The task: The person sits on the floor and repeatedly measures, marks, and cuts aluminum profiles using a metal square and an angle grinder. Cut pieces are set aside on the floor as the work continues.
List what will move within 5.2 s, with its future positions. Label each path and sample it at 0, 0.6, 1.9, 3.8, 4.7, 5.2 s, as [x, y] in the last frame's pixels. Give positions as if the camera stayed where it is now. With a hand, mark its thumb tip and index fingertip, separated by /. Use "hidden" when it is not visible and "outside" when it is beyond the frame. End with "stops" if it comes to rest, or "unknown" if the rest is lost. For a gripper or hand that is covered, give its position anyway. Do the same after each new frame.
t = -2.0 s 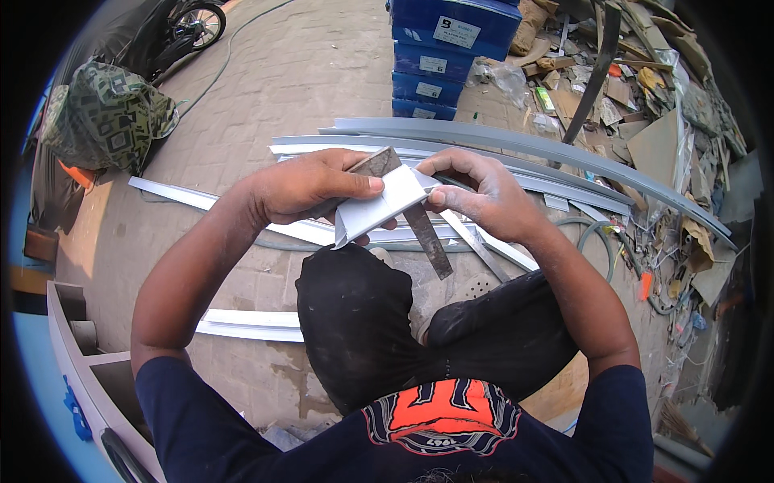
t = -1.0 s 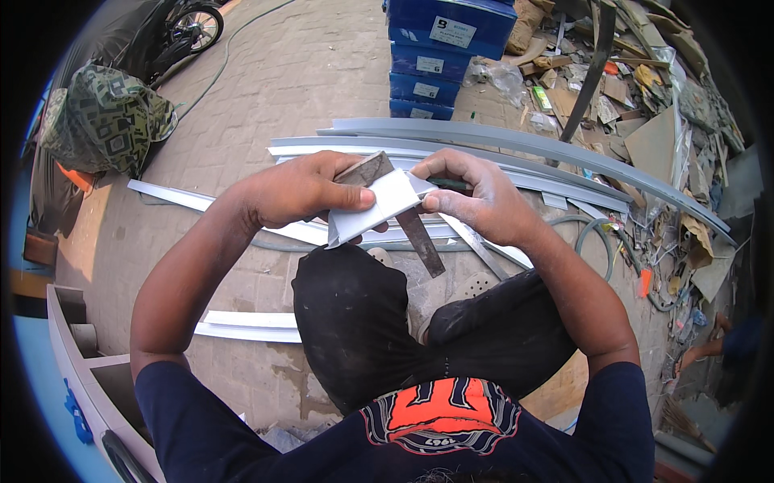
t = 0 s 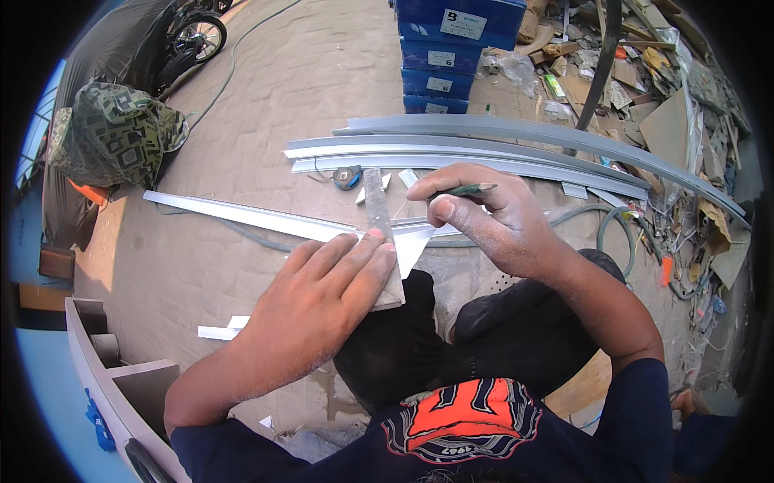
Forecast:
short white mitred profile piece: [409, 246] [404, 262] [409, 235] [544, 155] [510, 197] [491, 198]
metal try square: [380, 229] [378, 217] [384, 191] hidden hidden hidden
dark green pencil: [462, 191] [402, 209] [445, 204] hidden hidden hidden
left hand: [353, 297]/[382, 249] [351, 299]/[383, 247] [366, 272]/[393, 226] [541, 162]/[538, 168] [504, 198]/[498, 205] [486, 216]/[483, 211]
right hand: [435, 209]/[415, 188] [400, 236]/[403, 216] [414, 211]/[412, 214] unknown

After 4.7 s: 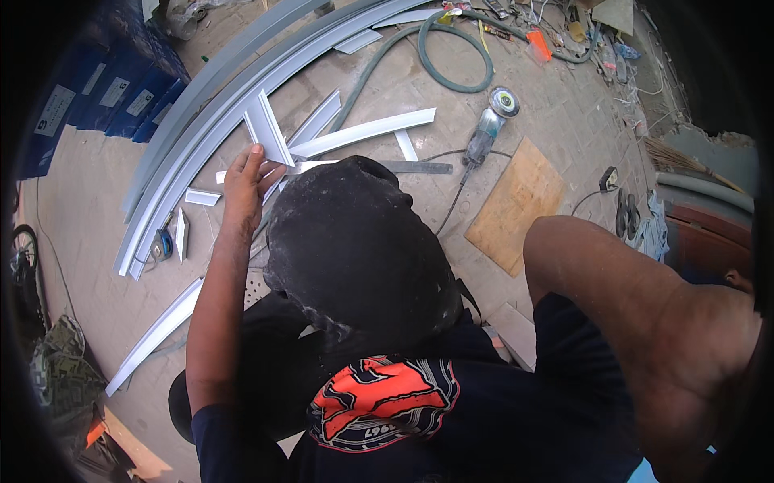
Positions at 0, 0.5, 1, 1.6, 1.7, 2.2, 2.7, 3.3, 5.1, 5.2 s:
short white mitred profile piece: [269, 130] [258, 146] [287, 108] [265, 106] [270, 109] [264, 115] [262, 127] [254, 145] [259, 137] [259, 138]
teal angle grinder: [489, 128] [492, 125] [473, 67] [308, 63] [307, 69] [291, 83] [302, 84] [311, 129] [293, 137] [293, 137]
left hand: [257, 144]/[268, 147] [265, 170]/[265, 162] [303, 133]/[292, 132] [304, 123]/[271, 127] [306, 125]/[276, 129] [291, 134]/[273, 128] [272, 138]/[261, 150] [263, 168]/[256, 170] [272, 162]/[261, 166] [271, 161]/[260, 165]

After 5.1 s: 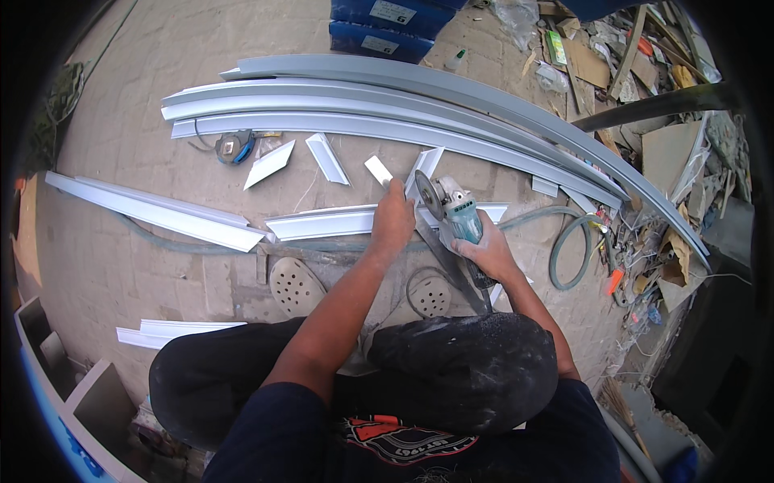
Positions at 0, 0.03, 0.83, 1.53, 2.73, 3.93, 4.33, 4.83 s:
short white mitred profile piece: [423, 169] [423, 169] [425, 162] [423, 165] [422, 165] [407, 174] [445, 239] [443, 253]
teal angle grinder: [461, 219] [461, 219] [462, 211] [460, 211] [457, 211] [464, 203] [503, 206] [509, 235]
left hand: [410, 199]/[400, 191] [410, 198]/[400, 190] [411, 195]/[400, 187] [410, 194]/[400, 186] [410, 194]/[400, 185] [411, 188]/[400, 173] [447, 246]/[448, 223] [455, 256]/[445, 240]
right hand: [454, 243]/[470, 210] [454, 242]/[470, 209] [455, 237]/[469, 205] [452, 234]/[467, 203] [450, 232]/[464, 202] [456, 226]/[473, 198] [520, 215]/[493, 211] [528, 245]/[507, 236]

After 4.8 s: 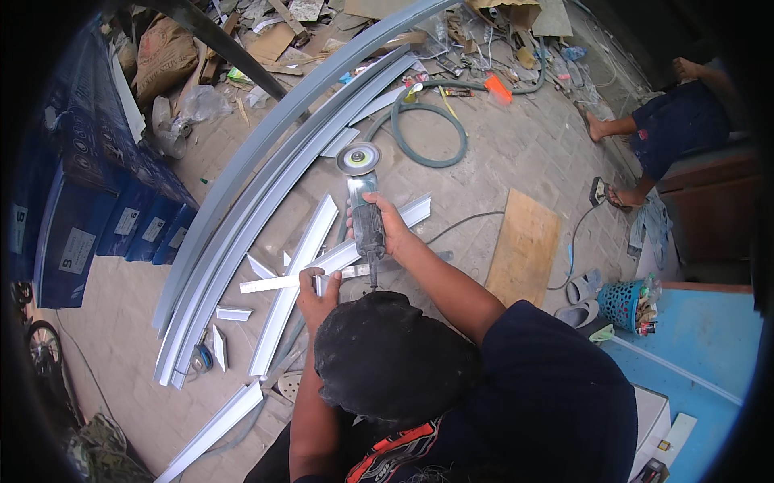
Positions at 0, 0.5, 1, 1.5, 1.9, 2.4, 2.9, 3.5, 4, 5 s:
short white mitred profile piece: [322, 283] [266, 285] [264, 272] [262, 269] [257, 228] [239, 234] [254, 247] [253, 257] [280, 239] [322, 167]
dark green pencil: hidden hidden hidden hidden hidden outside [312, 313] [327, 328] [330, 239] [333, 195]
teal angle grinder: [364, 203] [459, 197] [458, 204] [467, 200] stops
left hand: [329, 274]/[314, 274] [258, 285]/[253, 280] [265, 280]/[258, 271] [262, 272]/[267, 265] [265, 242]/[250, 229] [215, 269]/[235, 237] [223, 321]/[233, 265] [231, 329]/[237, 278] [279, 255]/[286, 245] [228, 378]/[228, 379]
right hand: [368, 195]/[354, 210] [463, 189]/[446, 195] [448, 211]/[466, 209] [463, 195]/[481, 188] unknown

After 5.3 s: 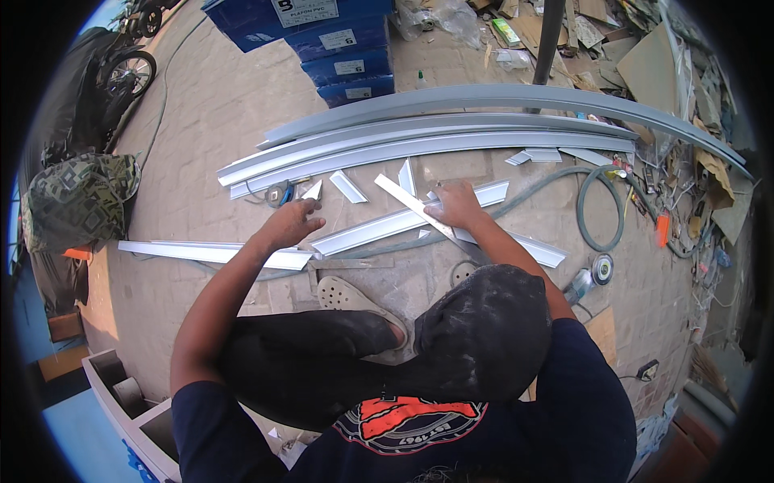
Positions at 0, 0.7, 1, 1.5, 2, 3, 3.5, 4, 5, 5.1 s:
dark green pencil: [435, 193] [432, 204] [431, 209] [428, 218] [365, 259] [487, 322] [529, 343] [555, 273] hidden hidden
short white mitred profile piece: [312, 192] [312, 192] [327, 198] [338, 196] [338, 224] hidden hidden [305, 251] [430, 239] [428, 229]
short white mitred profile piece: [348, 187] [357, 195] [349, 211] [335, 243] [319, 281] hidden hidden [305, 283] [395, 283] [395, 283]
pointed white profile offcut: [406, 176] [407, 179] [416, 181] [403, 201] [347, 255] hidden hidden hidden [427, 268] hidden
left hand: [319, 224]/[315, 214] [345, 194]/[352, 185] [319, 196]/[317, 191] [341, 220]/[331, 206] [336, 249]/[342, 232] [294, 300]/[298, 280] [296, 294]/[299, 274] [304, 270]/[308, 245] [421, 254]/[417, 236] [420, 231]/[416, 222]
right hand: [429, 212]/[432, 192] [413, 193]/[420, 174] [427, 195]/[431, 183] [414, 217]/[421, 202] [356, 271]/[364, 255] [484, 303]/[498, 284] [528, 340]/[532, 332] [555, 278]/[552, 263] [456, 229]/[454, 232] [452, 226]/[451, 227]

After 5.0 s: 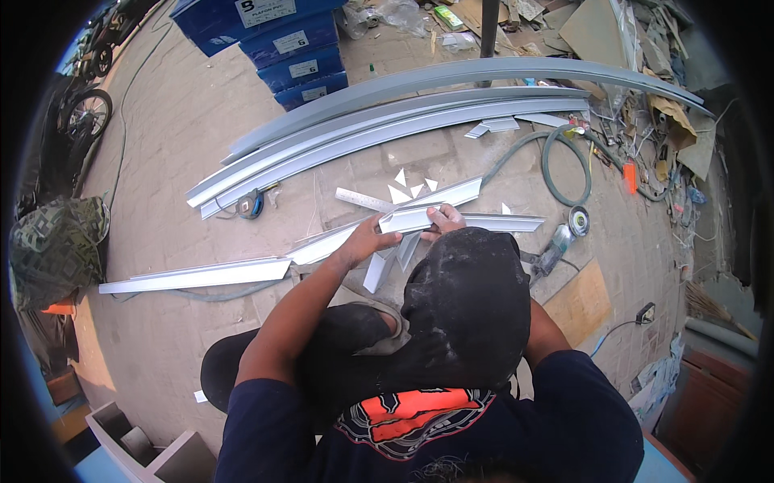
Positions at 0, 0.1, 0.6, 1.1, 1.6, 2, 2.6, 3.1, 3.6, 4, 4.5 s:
dark green pencil: hidden hidden [394, 194] [394, 166] [394, 108] [353, 120] [337, 128] [403, 143] [446, 201] [470, 236] hidden
long steel ruler: [369, 202] [369, 202] [430, 220] [407, 206] [361, 119] [357, 156] [362, 179] [405, 161] [530, 310] stops
short white mitred profile piece: [405, 220] [400, 210] [342, 156] [300, 178] [241, 142] [239, 157] [246, 152] [261, 173] [347, 169] [456, 238] [503, 294]
left hand: [399, 236]/[392, 221] [394, 213]/[389, 206] [326, 164]/[325, 156] [256, 173]/[280, 153] [222, 139]/[210, 130] [206, 150]/[193, 132] [215, 154]/[206, 136] [214, 163]/[228, 151] [303, 151]/[326, 142] [421, 237]/[431, 234] [438, 255]/[439, 250]
right hand: [429, 208]/[428, 212] [424, 204]/[423, 207] [396, 224]/[397, 208] [393, 208]/[395, 195] [372, 139]/[372, 112] [343, 162]/[333, 128] [338, 176]/[329, 148] [387, 163]/[388, 140] [393, 199]/[389, 200] [461, 240]/[457, 235] [518, 315]/[518, 310]

